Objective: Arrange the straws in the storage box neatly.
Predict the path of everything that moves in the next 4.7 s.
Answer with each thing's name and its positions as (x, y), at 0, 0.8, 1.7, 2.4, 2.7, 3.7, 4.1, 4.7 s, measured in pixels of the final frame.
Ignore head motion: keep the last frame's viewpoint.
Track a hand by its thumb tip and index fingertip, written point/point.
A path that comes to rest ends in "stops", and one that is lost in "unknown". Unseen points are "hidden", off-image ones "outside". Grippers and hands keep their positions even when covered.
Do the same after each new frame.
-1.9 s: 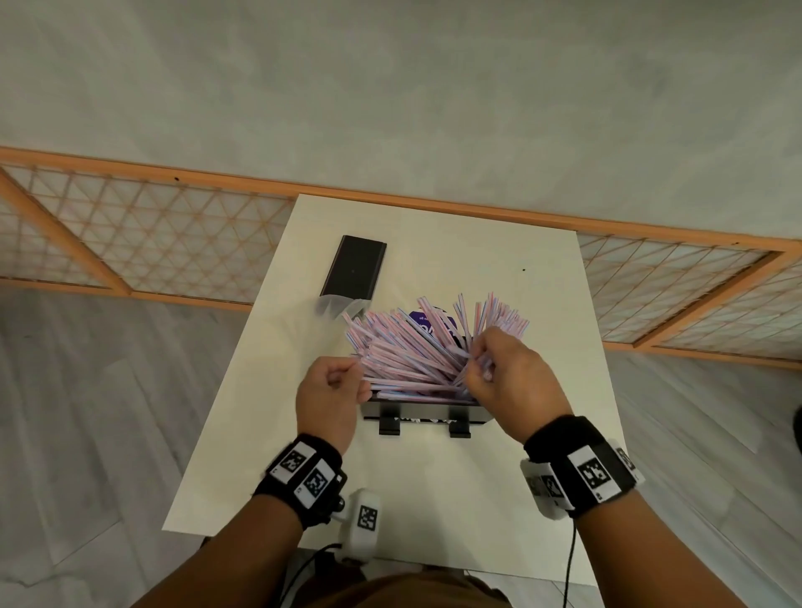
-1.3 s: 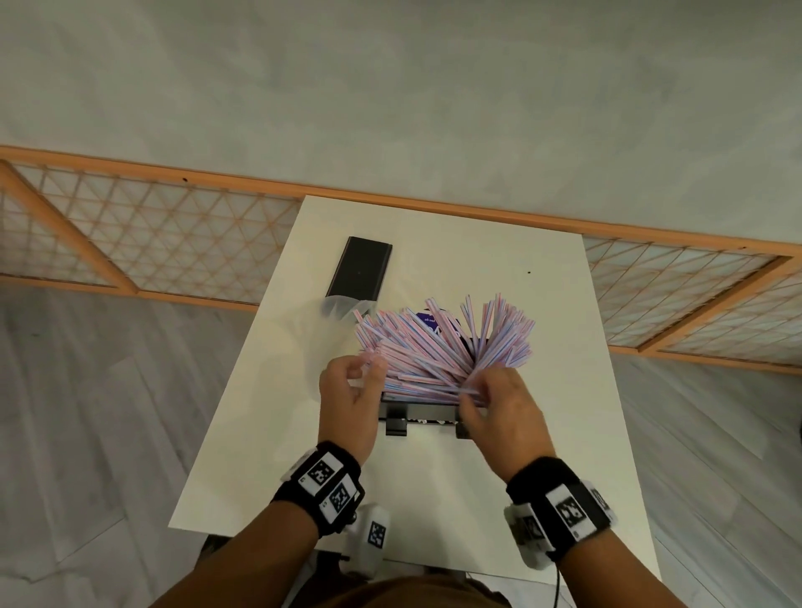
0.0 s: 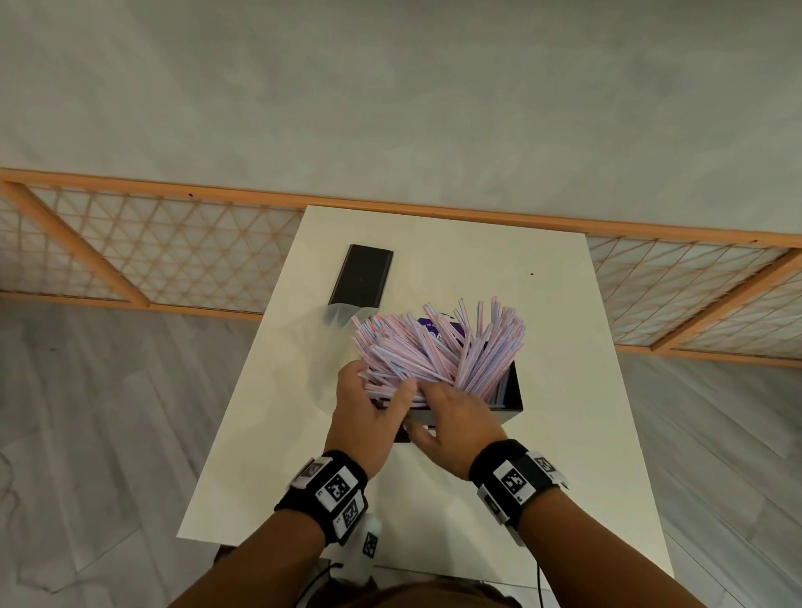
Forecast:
left hand: (409, 384)/(376, 365) (410, 369)/(374, 363) (391, 352)/(348, 344) (384, 382)/(365, 357) (385, 387)/(374, 367) (418, 421)/(417, 423) (406, 399)/(373, 379) (384, 389)/(349, 363)
right hand: (407, 420)/(416, 387) (411, 428)/(417, 385) (420, 429)/(438, 391) (442, 398)/(434, 399) (431, 415)/(419, 383) (452, 379)/(457, 382) (429, 387)/(417, 369) (522, 379)/(553, 358)

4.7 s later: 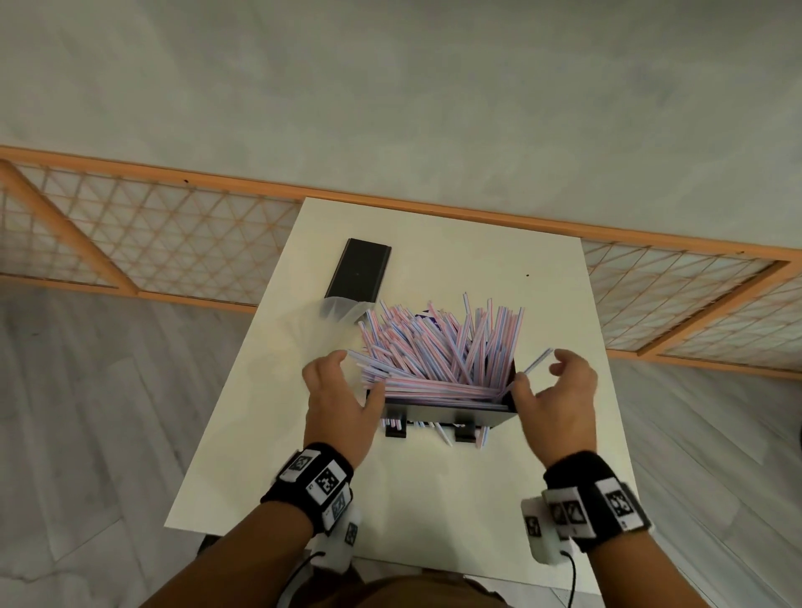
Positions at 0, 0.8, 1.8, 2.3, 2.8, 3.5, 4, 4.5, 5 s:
bunch of pink and blue striped straws: (436, 356) (429, 346) (436, 342) (436, 343) (438, 357) (435, 353) (433, 353) (430, 354) (410, 348)
left hand: (382, 382)/(347, 355) (392, 392)/(374, 352) (397, 385)/(379, 354) (373, 383)/(357, 372) (432, 421)/(434, 398) (445, 407)/(437, 407) (440, 412)/(438, 420) (437, 416)/(440, 417) (432, 420)/(440, 423)
right hand: (519, 377)/(550, 357) (416, 382)/(418, 371) (409, 398)/(411, 380) (407, 395)/(417, 371) (511, 346)/(535, 326) (510, 352)/(531, 326) (484, 369)/(487, 340) (492, 357)/(488, 360) (433, 349)/(414, 339)

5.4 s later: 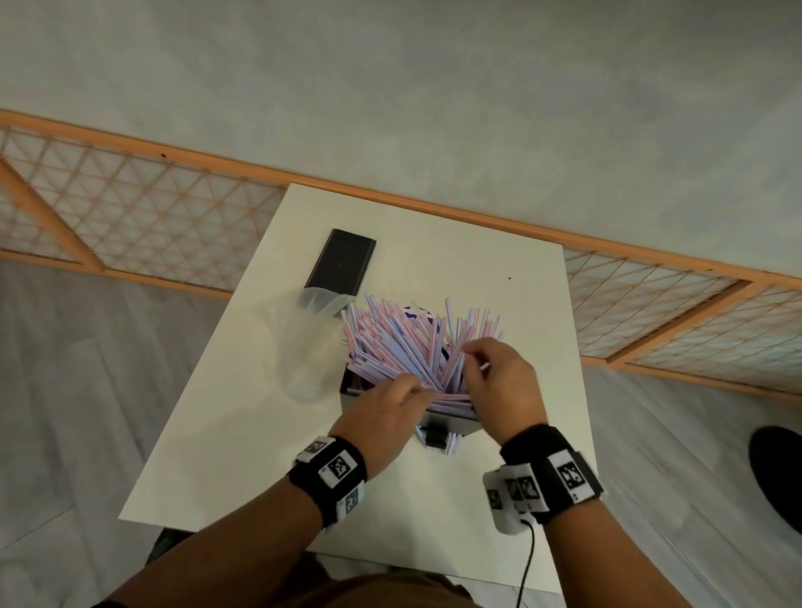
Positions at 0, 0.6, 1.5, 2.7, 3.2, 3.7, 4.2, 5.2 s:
bunch of pink and blue striped straws: (409, 351) (410, 351) (406, 351) (402, 355) (400, 338) (411, 356) (406, 352) (392, 339)
left hand: (408, 423)/(427, 397) (395, 421)/(415, 414) (402, 411)/(422, 401) (410, 413)/(418, 410) (379, 413)/(358, 420) (402, 396)/(366, 344) (388, 389)/(384, 390) (390, 398)/(361, 352)
right hand: (470, 356)/(461, 349) (462, 370)/(470, 351) (455, 368)/(458, 366) (444, 337)/(453, 341) (384, 389)/(372, 381) (489, 357)/(509, 345) (434, 378)/(447, 348) (390, 375)/(389, 358)

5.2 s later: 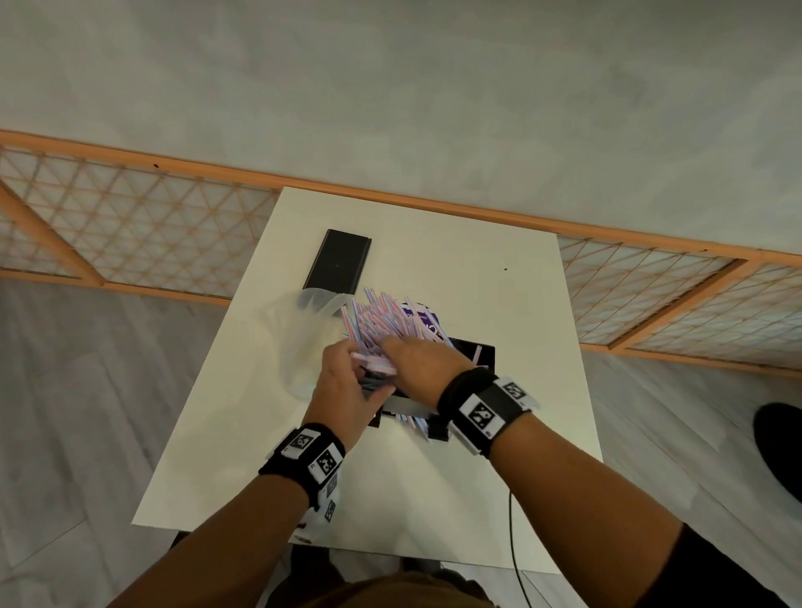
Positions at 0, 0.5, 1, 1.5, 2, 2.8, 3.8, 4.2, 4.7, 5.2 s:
bunch of pink and blue striped straws: (391, 333) (403, 348) (401, 345) (391, 338) (385, 337) (372, 326) (374, 337) (384, 333) (386, 328) (394, 340)
left hand: (392, 391)/(361, 348) (405, 398)/(381, 332) (397, 383)/(392, 367) (392, 409)/(405, 408) (397, 406)/(408, 403) (395, 398)/(408, 378) (387, 398)/(403, 389) (387, 416)/(397, 406) (370, 416)/(373, 397) (394, 387)/(382, 378)
right hand: (391, 369)/(389, 352) (460, 380)/(466, 365) (463, 363)/(473, 374) (440, 359)/(455, 358) (434, 356)/(433, 352) (385, 355)/(385, 357) (410, 378)/(426, 373) (404, 386)/(413, 388) (406, 376)/(411, 364) (457, 368)/(440, 354)

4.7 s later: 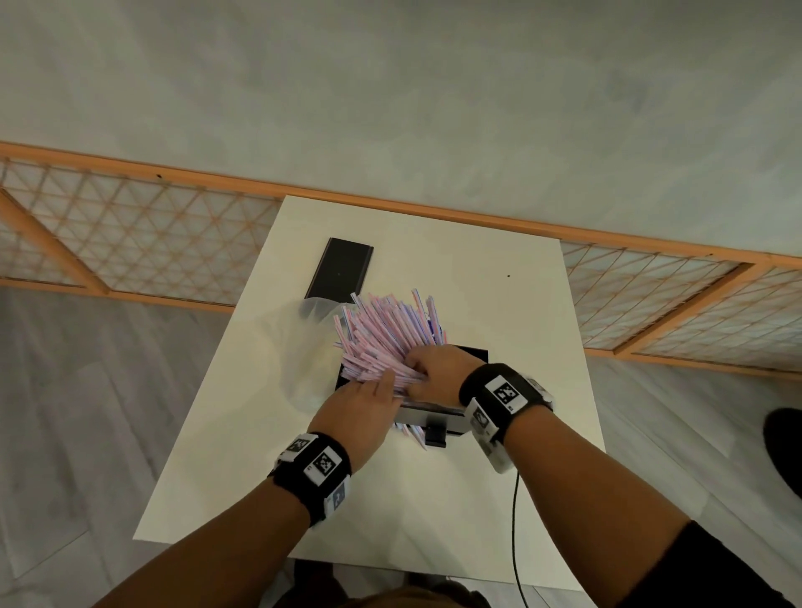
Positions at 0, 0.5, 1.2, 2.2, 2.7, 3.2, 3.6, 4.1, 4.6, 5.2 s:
bunch of pink and blue striped straws: (388, 338) (396, 351) (385, 347) (395, 343) (388, 347) (394, 346) (391, 347) (371, 344) (373, 325) (380, 354)
left hand: (373, 428)/(376, 409) (397, 398)/(385, 389) (378, 425)/(385, 417) (389, 413)/(390, 406) (372, 363)/(331, 335) (374, 357)/(358, 348) (352, 349)/(347, 354) (332, 306)/(328, 313) (351, 261)/(350, 264) (364, 346)/(361, 351)
right hand: (409, 388)/(414, 375) (460, 380)/(443, 365) (422, 373)/(413, 360) (393, 421)/(403, 401) (390, 413)/(396, 389) (391, 413)/(393, 387) (388, 413)/(393, 378) (377, 398)/(401, 340) (379, 333)/(400, 286) (403, 390)/(402, 363)

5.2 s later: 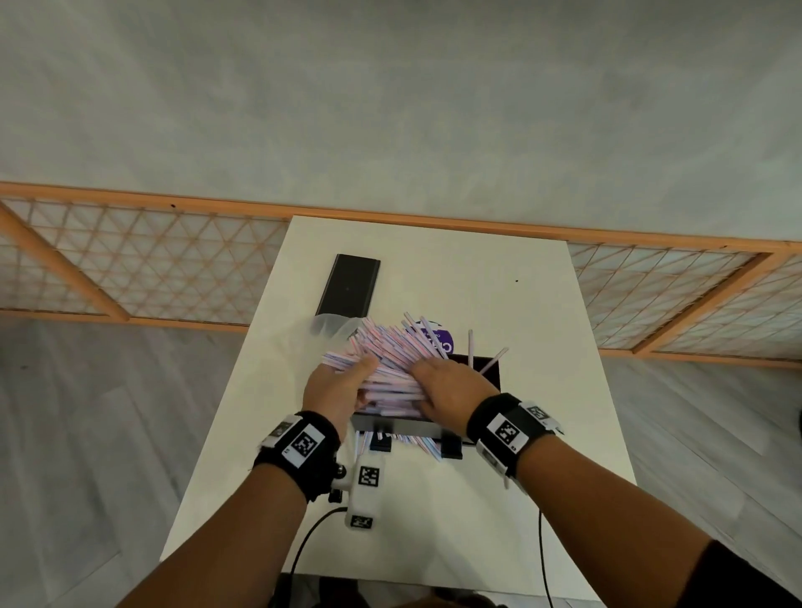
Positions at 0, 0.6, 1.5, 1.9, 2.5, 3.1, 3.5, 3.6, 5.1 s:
bunch of pink and blue striped straws: (391, 366) (409, 376) (398, 372) (407, 368) (408, 367) (386, 356) (399, 365) stops
left hand: (375, 359)/(372, 364) (359, 351)/(344, 365) (362, 370)/(349, 361) (426, 404)/(415, 384) (404, 434)/(414, 435) (412, 446)/(418, 435) (411, 426)/(407, 407) (403, 426)/(393, 398) (405, 415)/(399, 420)
right hand: (415, 401)/(413, 374) (512, 386)/(512, 381) (440, 390)/(437, 388) (520, 385)/(545, 372) (473, 350)/(473, 359) (393, 379)/(408, 377) (428, 372)/(435, 364) (436, 402)/(445, 389) (462, 398)/(460, 387)

